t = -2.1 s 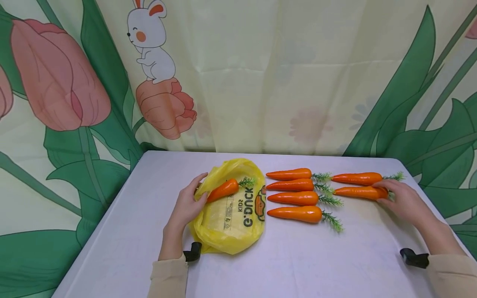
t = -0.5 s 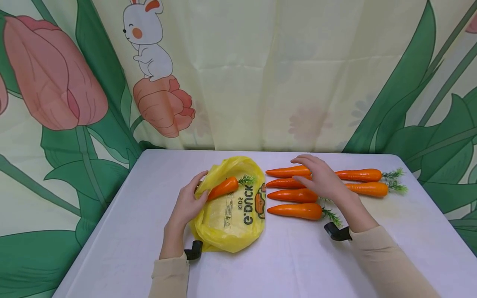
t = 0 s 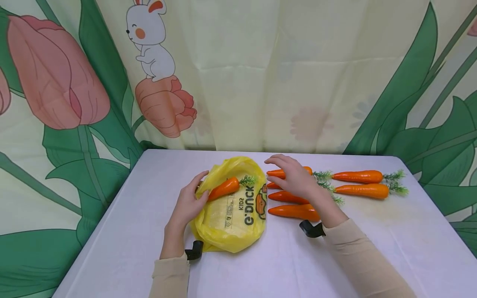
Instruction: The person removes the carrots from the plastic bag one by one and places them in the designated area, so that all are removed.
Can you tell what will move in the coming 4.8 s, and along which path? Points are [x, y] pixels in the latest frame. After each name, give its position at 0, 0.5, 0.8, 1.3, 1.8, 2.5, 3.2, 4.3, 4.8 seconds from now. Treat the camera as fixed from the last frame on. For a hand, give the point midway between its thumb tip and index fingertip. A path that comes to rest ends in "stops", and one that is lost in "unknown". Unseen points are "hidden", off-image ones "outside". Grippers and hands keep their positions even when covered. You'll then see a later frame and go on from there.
dark orange toy carrot: [225, 188] [225, 188] [225, 188] [225, 188] [224, 190] [224, 192] [225, 191] [253, 182] [274, 181]
right hand: [269, 172] [251, 176] [243, 179] [231, 184] [226, 188] [226, 192] [228, 191] [262, 181] [284, 180]

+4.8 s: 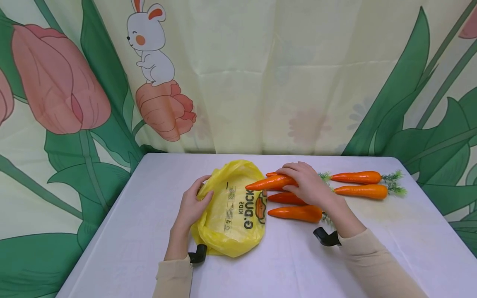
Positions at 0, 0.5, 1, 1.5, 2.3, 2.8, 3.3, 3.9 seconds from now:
dark orange toy carrot: [273, 182] [299, 182] [336, 186] [358, 192] [370, 201] [371, 206] stops
right hand: [283, 182] [313, 181] [346, 188] [369, 195] [382, 202] [383, 208] stops

